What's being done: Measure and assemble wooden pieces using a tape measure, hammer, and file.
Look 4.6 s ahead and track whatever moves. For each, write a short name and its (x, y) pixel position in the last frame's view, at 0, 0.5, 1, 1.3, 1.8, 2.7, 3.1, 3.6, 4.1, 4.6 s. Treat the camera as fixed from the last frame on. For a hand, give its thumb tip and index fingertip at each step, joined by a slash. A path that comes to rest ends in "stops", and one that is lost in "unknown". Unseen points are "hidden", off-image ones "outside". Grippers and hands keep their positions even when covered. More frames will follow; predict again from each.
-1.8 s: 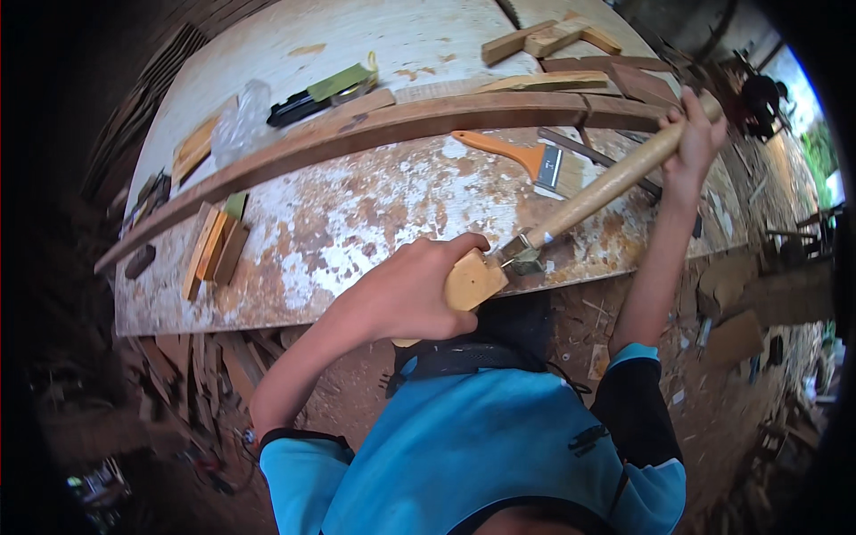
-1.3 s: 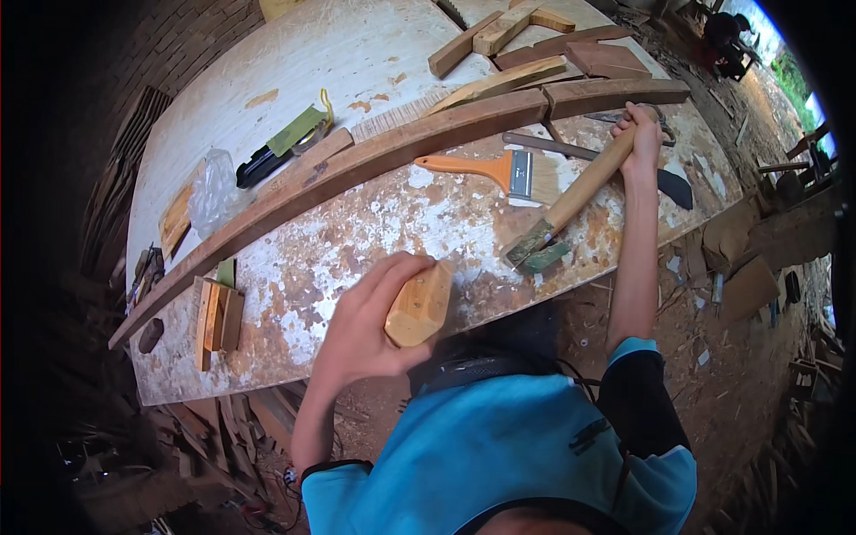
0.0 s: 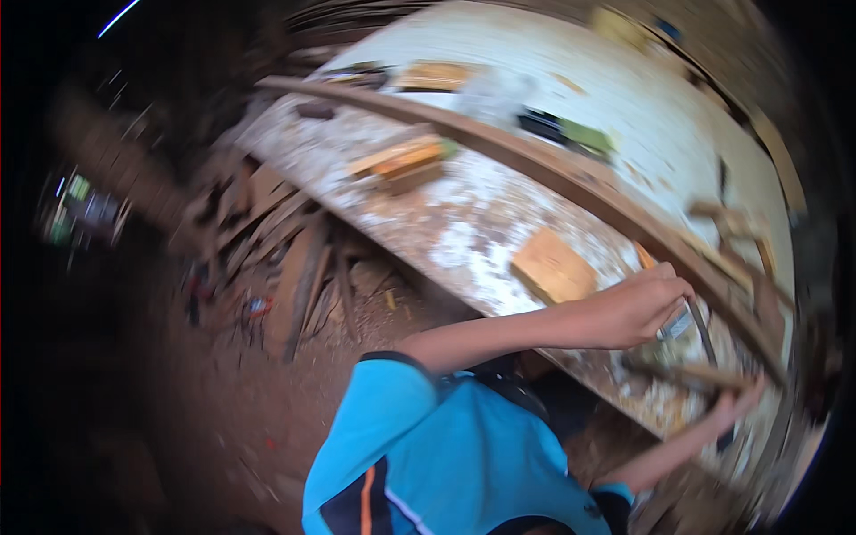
claw hammer with wooden handle: (689, 374) (697, 334) (699, 313) (702, 314) (699, 324) (691, 358) (691, 358) (701, 352) (697, 347) (691, 345)
layered light wooden block: (552, 267) (565, 284) (540, 234) (524, 243) (553, 265) (616, 255) (605, 254) stops
left hand: (670, 305)/(682, 294) (577, 247)/(584, 238) (500, 190)/(506, 187) (476, 215)/(480, 208) (532, 251)/(525, 245) (579, 256)/(573, 248) (586, 220)/(593, 210) (623, 205)/(627, 198) (618, 224)/(624, 218) (623, 229)/(629, 223)
right hand: (763, 374)/(763, 372) (766, 361)/(757, 363) (757, 342)/(750, 353) (751, 337)/(751, 356) (744, 346)/(753, 372) (614, 266)/(634, 221) (656, 282)/(676, 248) (659, 307)/(665, 303) (659, 307)/(664, 303) (652, 343)/(666, 318)

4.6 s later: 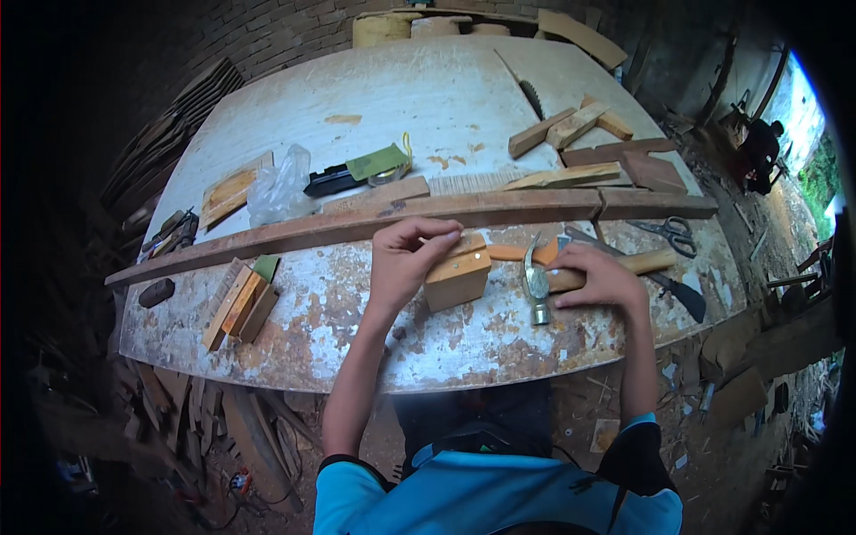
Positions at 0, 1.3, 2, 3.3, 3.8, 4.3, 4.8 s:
claw hammer with wooden handle: (595, 272) (569, 232) (558, 253) (566, 236) (541, 257) (560, 242) (580, 268)
left hand: (451, 235)/(454, 225) (464, 252)/(453, 210) (466, 255)/(461, 221) (468, 257)/(464, 226) (470, 260)/(466, 231) (468, 262)/(462, 221) (467, 255)/(469, 238)
right hand: (557, 297)/(555, 266) (494, 237)/(494, 198) (500, 248)/(485, 225) (511, 249)/(480, 217) (496, 262)/(483, 233) (494, 276)/(491, 243) (539, 283)/(536, 254)

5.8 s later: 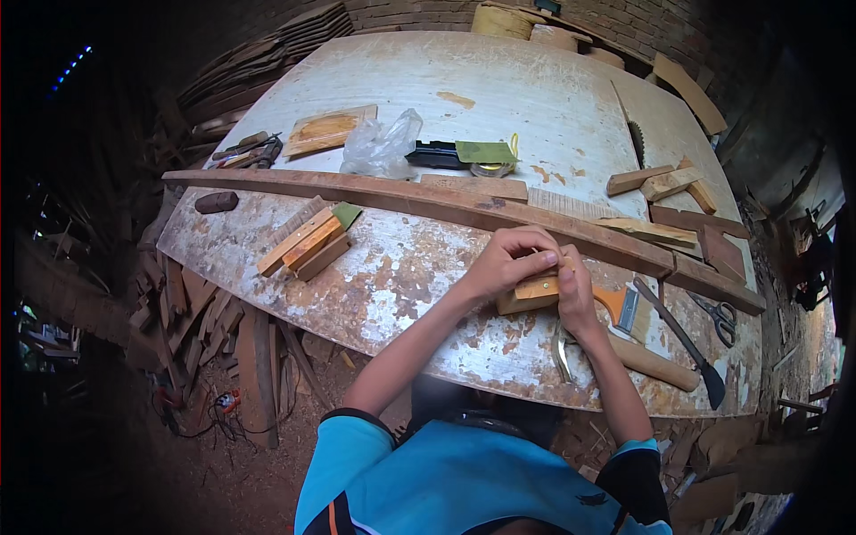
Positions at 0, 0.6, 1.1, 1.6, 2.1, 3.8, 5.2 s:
left hand: (551, 259)/(556, 261) (556, 270)/(557, 263) (528, 215)/(527, 215) (384, 121)/(385, 119) (375, 142)/(366, 150) (375, 183)/(372, 177) (370, 181)/(368, 172)
right hand: (552, 276)/(549, 261) (515, 312)/(541, 267) (528, 292)/(547, 257) (517, 298)/(538, 263) (513, 301)/(534, 267) (521, 291)/(538, 258) (517, 290)/(536, 261)

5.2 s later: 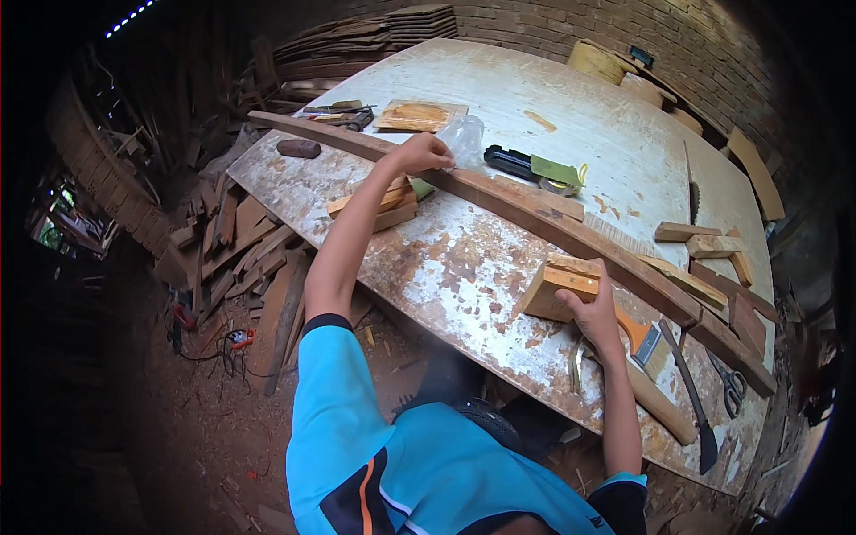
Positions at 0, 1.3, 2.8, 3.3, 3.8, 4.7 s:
claw hammer with wooden handle: (639, 388) (639, 388) (688, 451) (709, 473) (719, 464) (719, 464)
layered light wooden block: (559, 289) (557, 283) (595, 265) (545, 216) (543, 262) (536, 302)
left hand: (448, 168)/(448, 161) (435, 149)/(425, 147) (591, 209)/(612, 241) (532, 169)/(557, 182) (571, 221)/(571, 238) (578, 277)/(570, 275)
right hand: (554, 291)/(577, 273) (543, 295)/(567, 261) (686, 420)/(693, 422) (722, 426)/(734, 426) (692, 416)/(707, 397) (714, 449)/(730, 439)

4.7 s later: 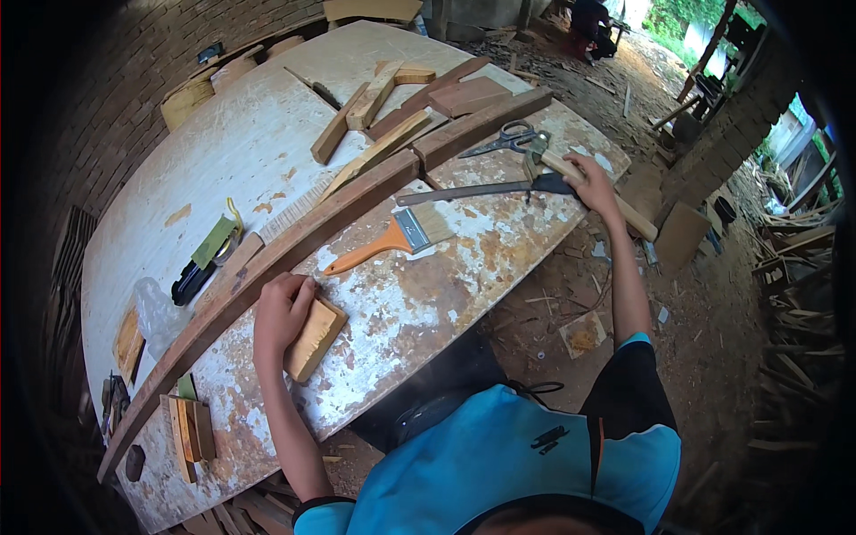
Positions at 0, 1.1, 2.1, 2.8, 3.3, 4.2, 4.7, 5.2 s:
layered light wooden block: (313, 338) (277, 351) stops
long flat metal file blade with black handle: (495, 189) (404, 150) (328, 167) (334, 167) (294, 235) (336, 153) (251, 183) (225, 244)
left hand: (308, 281)/(306, 285) (375, 187)/(387, 153) (330, 181)/(296, 145) (345, 201)/(316, 139) (218, 220)/(296, 164) (287, 177)/(340, 223) (218, 194)/(271, 206) (139, 230)/(171, 220)
right hand: (567, 177)/(567, 157) (474, 215)/(458, 225) (362, 293)/(340, 269) (378, 258)/(359, 274) (347, 327)/(397, 365) (357, 294)/(367, 305) (347, 255)/(355, 252) (283, 323)/(323, 367)

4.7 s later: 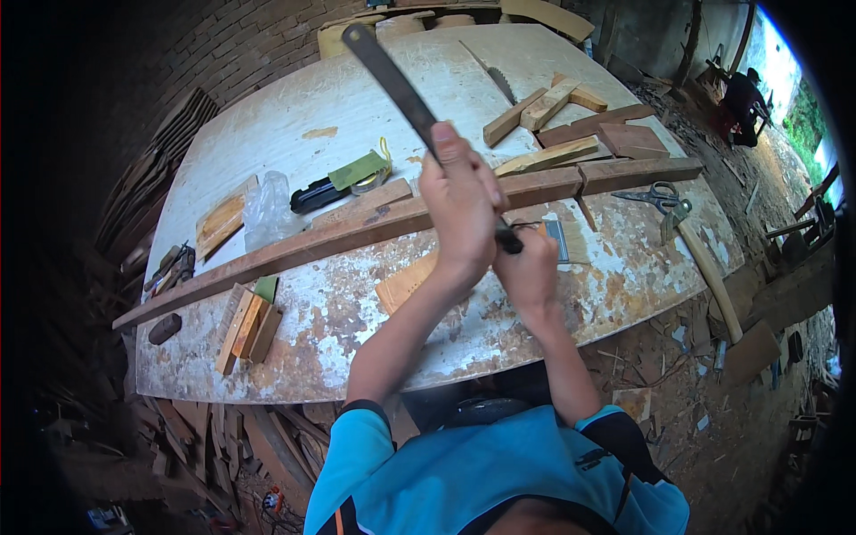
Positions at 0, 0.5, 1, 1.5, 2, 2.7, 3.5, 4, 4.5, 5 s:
layered light wooden block: (408, 284) (408, 284) (408, 284) (408, 284) (408, 284) (408, 284) (457, 163) (459, 175) stops
long flat metal file blade with black handle: (431, 134) (394, 174) (421, 162) (454, 123) (323, 148) (435, 140) (492, 120) (477, 130) (458, 136) (465, 141)
left hand: (431, 129)/(469, 164) (334, 120)/(397, 127) (383, 137)/(405, 185) (450, 111)/(488, 119) (290, 115)/(305, 102) (414, 149)/(354, 101) (458, 201)/(426, 141) (466, 196)/(438, 156) (459, 186)/(436, 156) (459, 215)/(437, 164)
right hand: (498, 239)/(506, 239) (436, 273)/(450, 328) (446, 306)/(457, 345) (479, 253)/(486, 255) (382, 215)/(408, 216) (475, 207)/(473, 218) (506, 194)/(497, 211) (499, 205)/(496, 217) (494, 218)/(497, 221) (494, 214)/(501, 222)

